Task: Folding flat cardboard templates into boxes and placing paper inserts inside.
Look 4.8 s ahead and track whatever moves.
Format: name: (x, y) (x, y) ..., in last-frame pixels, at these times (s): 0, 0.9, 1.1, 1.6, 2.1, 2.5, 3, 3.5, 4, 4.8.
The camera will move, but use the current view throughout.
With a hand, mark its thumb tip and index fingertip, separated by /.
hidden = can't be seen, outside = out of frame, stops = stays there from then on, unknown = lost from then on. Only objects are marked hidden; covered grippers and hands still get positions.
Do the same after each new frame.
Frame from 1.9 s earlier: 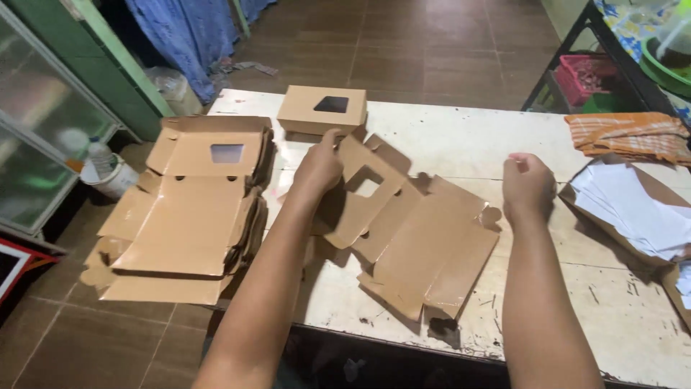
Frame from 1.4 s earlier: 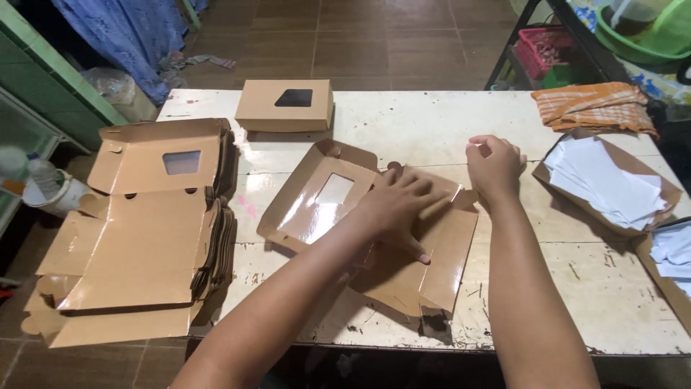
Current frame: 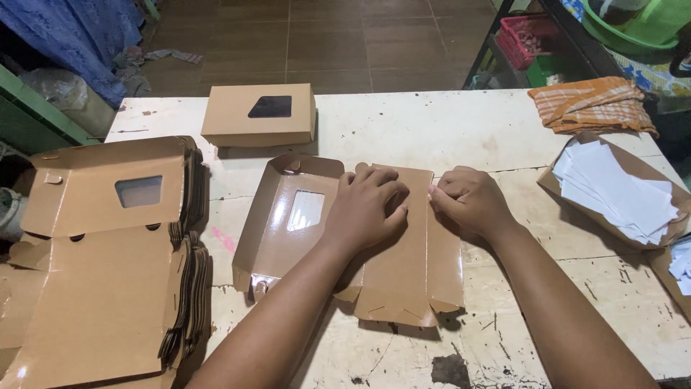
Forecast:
brown cardboard box template with window: (354, 238) (356, 238) (354, 237) (349, 232) (354, 233) (353, 231) (352, 234) (353, 232) (366, 250) (376, 256)
left hand: (404, 208)/(405, 193) (404, 208)/(405, 192) (395, 200)/(406, 190) (367, 202)/(373, 178) (355, 202)/(361, 183) (350, 198)/(358, 183) (349, 198)/(358, 182) (349, 196)/(356, 184) (354, 199)/(362, 188) (357, 203)/(370, 179)
right hand: (429, 188)/(440, 211) (445, 197)/(433, 186) (444, 189)/(430, 164) (441, 180)/(423, 170) (427, 183)/(409, 165) (405, 199)/(398, 195) (395, 208)/(400, 209) (393, 214)/(395, 203) (435, 194)/(422, 177) (406, 217)/(399, 213)

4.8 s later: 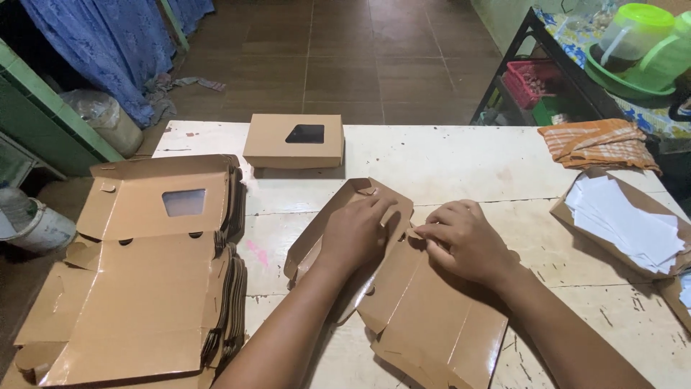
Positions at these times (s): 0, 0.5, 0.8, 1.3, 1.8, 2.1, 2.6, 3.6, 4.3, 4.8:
brown cardboard box template with window: (397, 277) (394, 277) (393, 276) (392, 277) (395, 278) (396, 281) (394, 291) (393, 295) (402, 294) (409, 296)
left hand: (380, 226)/(394, 204) (377, 224)/(375, 201) (377, 221)/(377, 199) (379, 221)/(378, 200) (388, 223)/(391, 203) (393, 228)/(394, 210) (392, 234)/(398, 231) (392, 234)/(392, 230) (393, 234)/(399, 232) (384, 219)/(392, 219)
right hand: (427, 241)/(420, 237) (426, 251)/(420, 244) (423, 252)/(418, 245) (423, 257)/(417, 247) (437, 244)/(423, 224) (442, 239)/(427, 219) (432, 218)/(426, 213) (403, 232)/(406, 200) (418, 221)/(415, 203) (435, 219)/(440, 198)

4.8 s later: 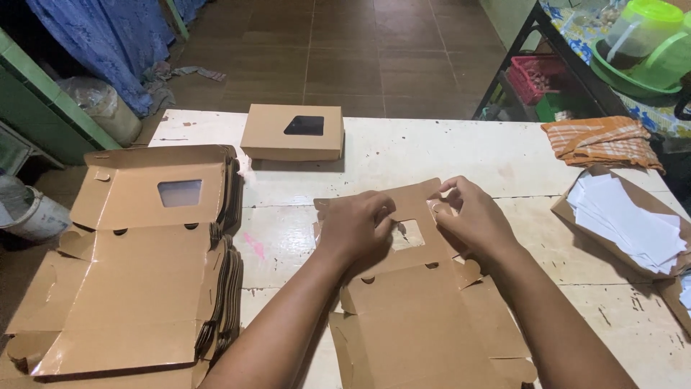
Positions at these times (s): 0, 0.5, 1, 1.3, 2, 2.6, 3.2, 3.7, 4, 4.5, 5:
left hand: (384, 212)/(392, 212) (390, 220)/(397, 215) (384, 221)/(390, 229) (384, 218)/(388, 227) (386, 219)/(389, 227) (358, 203)/(350, 177) (374, 208)/(374, 184) (380, 207)/(376, 188) (385, 207)/(375, 179) (352, 201)/(361, 179) (359, 200)/(369, 201)
right hand: (436, 213)/(442, 192) (440, 197)/(435, 182) (423, 202)/(423, 195) (424, 204)/(421, 198) (432, 199)/(430, 186) (450, 195)/(445, 187) (450, 198)/(446, 187) (449, 199)/(446, 188) (432, 203)/(444, 187) (401, 243)/(398, 194) (411, 223)/(405, 195)

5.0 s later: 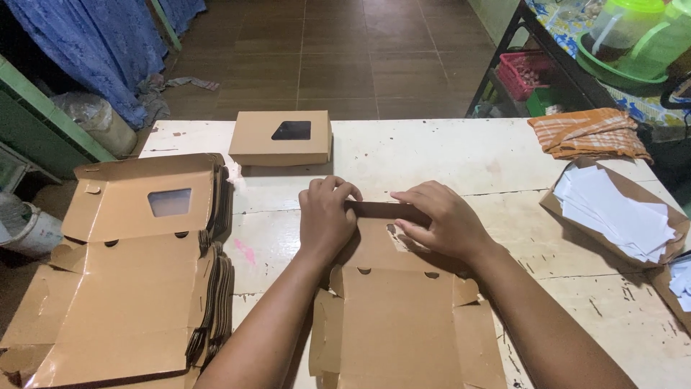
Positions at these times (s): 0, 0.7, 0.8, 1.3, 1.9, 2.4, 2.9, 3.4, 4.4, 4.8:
left hand: (347, 203)/(357, 204) (356, 209)/(362, 214) (356, 209)/(362, 214) (356, 209)/(362, 212) (348, 203)/(349, 185) (343, 199)/(346, 173) (375, 223)/(378, 201) (374, 221)/(376, 204) (359, 233)/(366, 203) (376, 258)/(384, 221)
right hand: (398, 224)/(391, 197) (399, 225)/(395, 221) (400, 224)/(395, 221) (396, 233)/(392, 222) (424, 203)/(416, 189) (424, 203)/(416, 193) (423, 203)/(415, 194) (410, 216)/(408, 203) (379, 269)/(384, 215) (380, 257)/(393, 209)

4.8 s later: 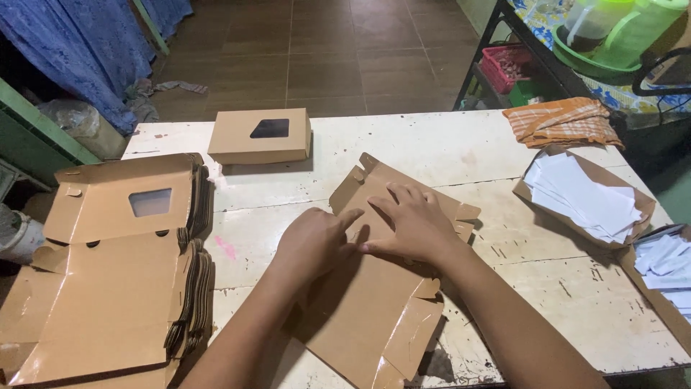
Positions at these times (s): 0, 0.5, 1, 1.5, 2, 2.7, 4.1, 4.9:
brown cardboard box template with window: (378, 268) (375, 267) (379, 263) (382, 268) (385, 262) (386, 258) (394, 256) (404, 245)
left hand: (352, 249)/(359, 214) (353, 253)/(359, 214) (356, 239)/(362, 203) (335, 220)/(340, 180) (349, 218)/(342, 180) (354, 248)/(360, 211) (335, 220)/(344, 174) (321, 201)/(308, 157)
right hand: (356, 248)/(370, 202) (356, 247)/(371, 201) (366, 244)/(376, 209) (363, 272)/(348, 225) (357, 255)/(356, 211) (362, 249)/(358, 207) (355, 266)/(352, 228) (358, 257)/(357, 209)

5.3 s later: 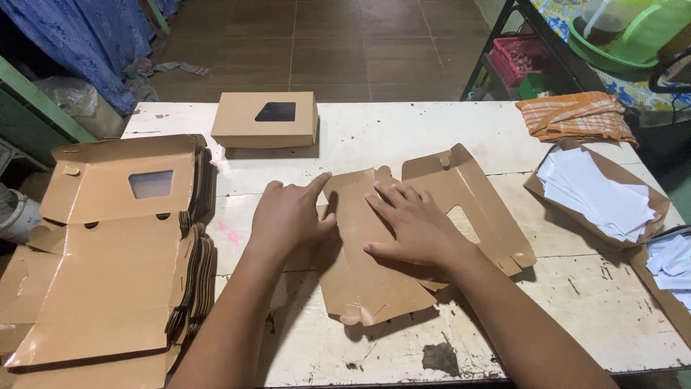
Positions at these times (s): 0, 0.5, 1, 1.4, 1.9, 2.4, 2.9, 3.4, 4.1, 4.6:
left hand: (329, 217)/(325, 177) (314, 231)/(326, 179) (311, 204)/(313, 173) (305, 198)/(306, 171) (344, 199)/(326, 151) (350, 250)/(377, 197) (348, 253)/(378, 205) (344, 231)/(362, 223) (353, 216)/(357, 181) (370, 236)/(378, 172)
right hand: (364, 247)/(365, 198) (364, 248)/(366, 200) (362, 268)/(363, 201) (363, 285)/(358, 208) (366, 280)/(357, 208) (379, 268)/(368, 217) (386, 257)/(375, 215) (405, 243)/(376, 216) (375, 255)/(357, 225) (371, 246)/(358, 220)

